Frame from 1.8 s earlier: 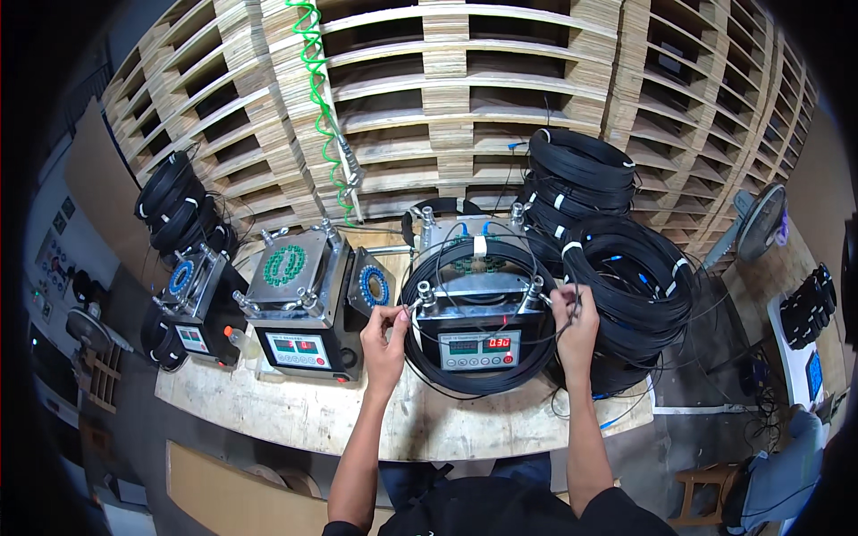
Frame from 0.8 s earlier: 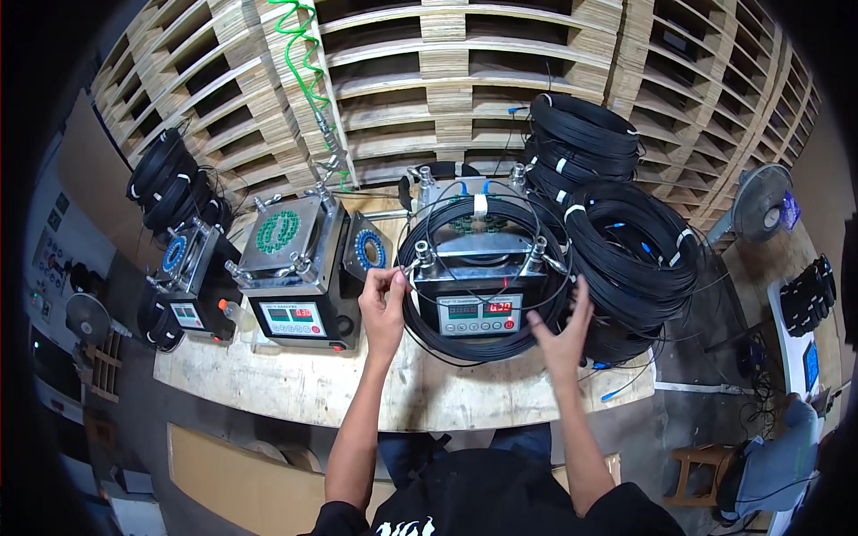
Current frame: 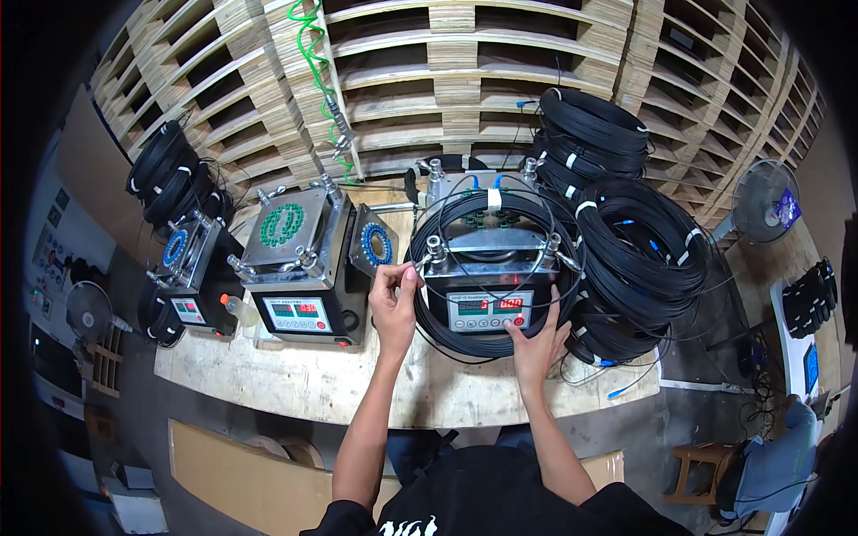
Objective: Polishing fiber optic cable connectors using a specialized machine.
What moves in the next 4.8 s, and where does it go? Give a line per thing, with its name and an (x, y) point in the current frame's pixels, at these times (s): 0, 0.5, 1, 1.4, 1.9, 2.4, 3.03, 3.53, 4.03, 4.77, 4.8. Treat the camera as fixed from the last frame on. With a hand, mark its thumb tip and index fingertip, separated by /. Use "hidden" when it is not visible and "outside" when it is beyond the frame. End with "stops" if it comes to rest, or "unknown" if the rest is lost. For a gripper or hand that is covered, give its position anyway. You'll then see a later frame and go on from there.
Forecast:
left hand: (410, 270)/(412, 271) (415, 270)/(409, 271) (394, 236)/(397, 246) (409, 157)/(417, 166) (416, 158)/(414, 151) (426, 164)/(407, 164) (394, 212)/(409, 205) (428, 177)/(440, 187) (433, 176)/(447, 185) (436, 180)/(441, 194) (436, 180)/(443, 193)
right hand: (510, 327)/(557, 290) (566, 273)/(580, 266) (590, 256)/(584, 249) (533, 154)/(527, 158) (530, 156)/(527, 155) (536, 161)/(531, 157) (591, 189)/(563, 181) (577, 167)/(549, 166) (587, 175)/(555, 167) (551, 177)/(533, 174) (554, 177)/(534, 174)

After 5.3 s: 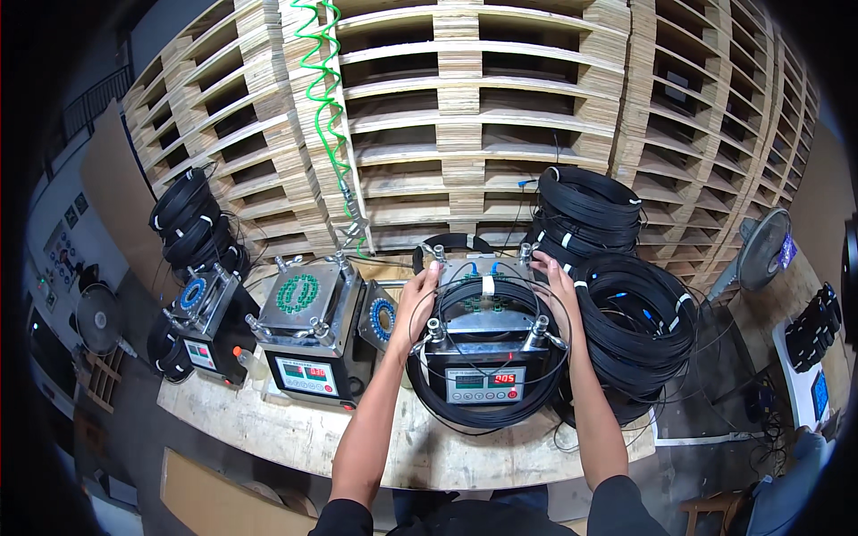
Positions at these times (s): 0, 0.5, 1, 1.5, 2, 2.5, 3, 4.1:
right hand: (554, 258)/(533, 256) (543, 261)/(527, 259) (538, 261)/(527, 259) (537, 262)/(525, 256) (536, 266)/(525, 262) (541, 263)/(523, 267) (543, 262)/(520, 266) (548, 262)/(523, 271)

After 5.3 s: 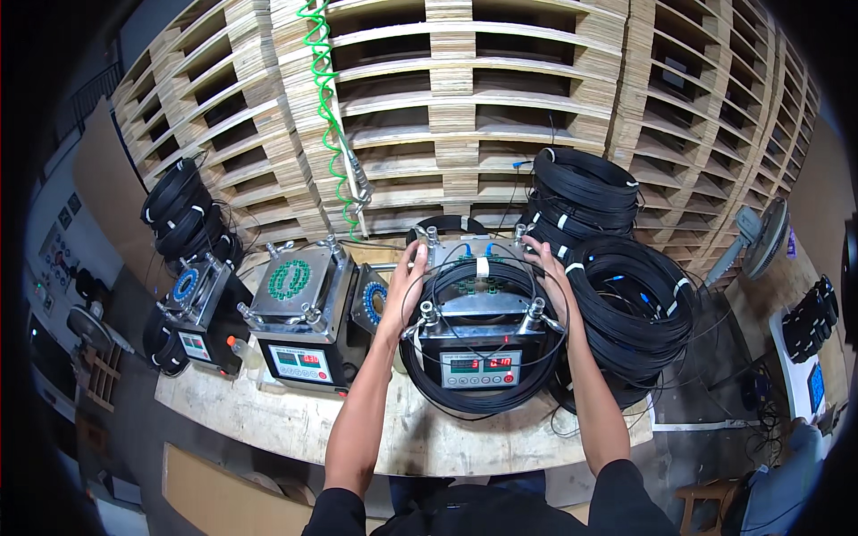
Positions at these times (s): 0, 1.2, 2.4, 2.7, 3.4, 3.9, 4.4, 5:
left hand: (423, 246)/(417, 243) (417, 248)/(428, 252) (416, 247)/(432, 252) (417, 237)/(426, 236) (421, 240)/(433, 239) (420, 241)/(430, 237) (420, 238)/(431, 232) (407, 237)/(417, 231)
right hand: (549, 240)/(523, 243) (546, 242)/(520, 244) (554, 242)/(532, 238) (539, 232)/(522, 228) (545, 232)/(523, 231) (547, 233)/(525, 230) (560, 232)/(545, 221) (563, 232)/(555, 219)

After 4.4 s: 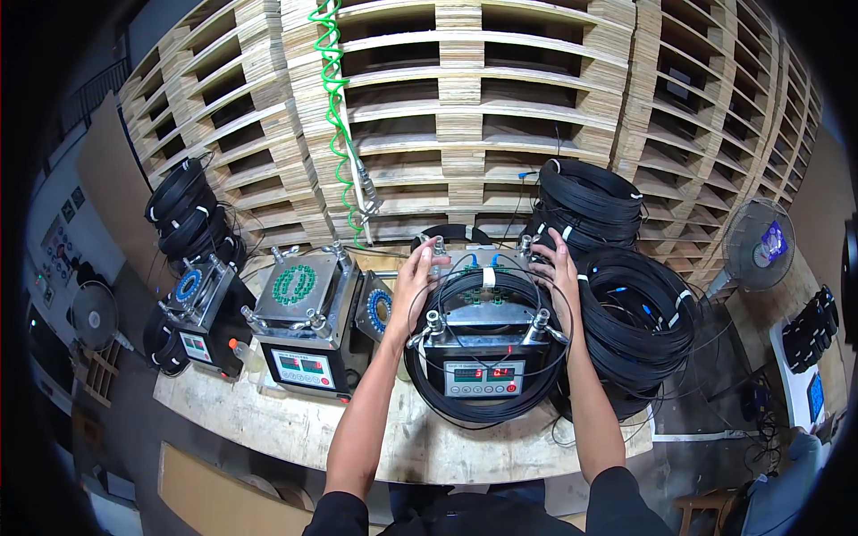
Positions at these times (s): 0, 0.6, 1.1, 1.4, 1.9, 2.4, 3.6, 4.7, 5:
left hand: (425, 248)/(436, 241) (413, 246)/(421, 240) (409, 247)/(428, 247) (415, 247)/(436, 249) (402, 248)/(429, 255) (412, 247)/(431, 247) (405, 247)/(426, 244) (402, 248)/(425, 249) (410, 246)/(422, 242)
right hand: (564, 244)/(549, 232) (567, 244)/(558, 230) (560, 243)/(534, 238) (557, 245)/(531, 246) (568, 243)/(523, 253) (574, 243)/(531, 249) (572, 245)/(549, 233) (567, 242)/(551, 229) (568, 243)/(554, 228)

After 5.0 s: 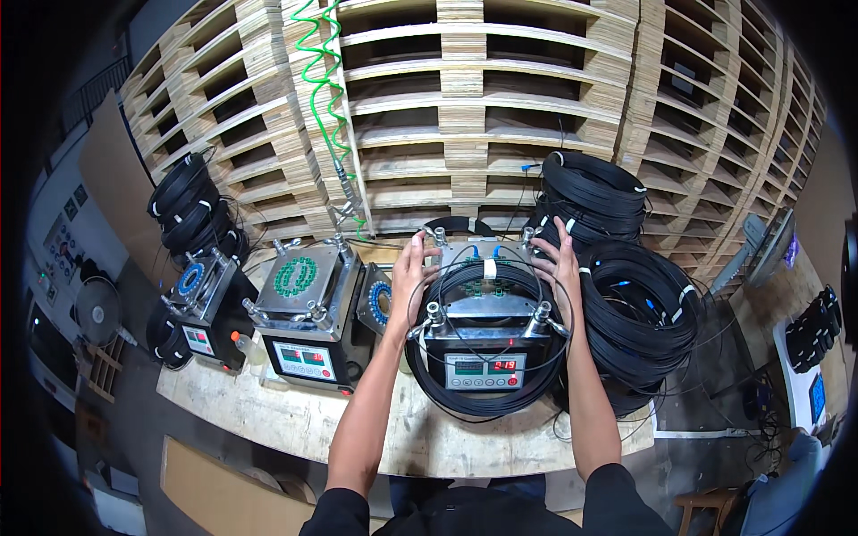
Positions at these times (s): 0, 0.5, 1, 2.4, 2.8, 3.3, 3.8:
left hand: (412, 237)/(424, 234) (410, 240)/(423, 237) (421, 239)/(430, 232) (415, 240)/(430, 239) (393, 242)/(410, 236) (393, 242)/(396, 234) (405, 241)/(413, 235)

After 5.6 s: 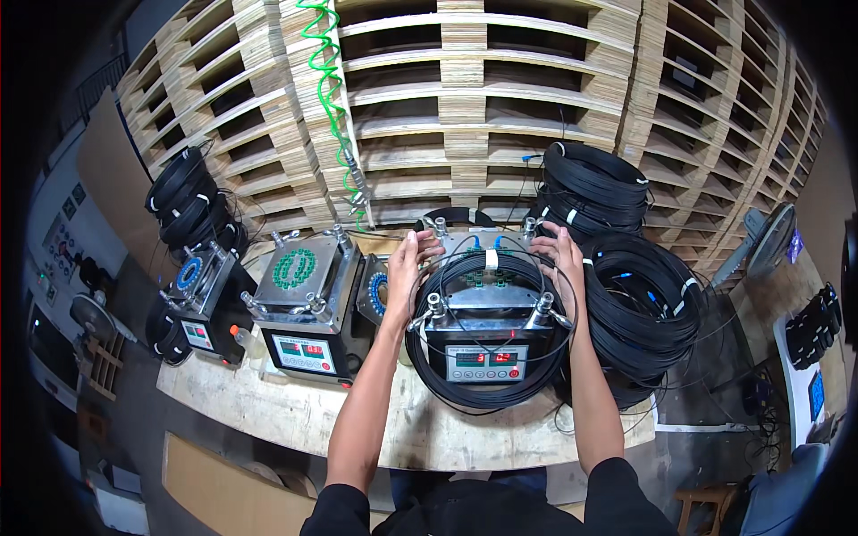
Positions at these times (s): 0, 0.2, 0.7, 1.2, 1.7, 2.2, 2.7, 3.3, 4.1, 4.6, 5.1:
left hand: (411, 232)/(431, 234) (411, 232)/(432, 235) (419, 233)/(436, 235) (419, 232)/(438, 235) (412, 231)/(435, 231) (405, 231)/(434, 236) (415, 233)/(434, 232) (439, 251)/(433, 235) (422, 235)/(441, 243) stops
right hand: (564, 227)/(543, 225) (566, 228)/(541, 229) (550, 233)/(534, 234) (577, 228)/(536, 236) (563, 230)/(541, 231) (574, 228)/(542, 231) (578, 229)/(541, 230) (540, 243)/(537, 232) (573, 229)/(533, 249) (570, 229)/(533, 241) (554, 231)/(531, 250)

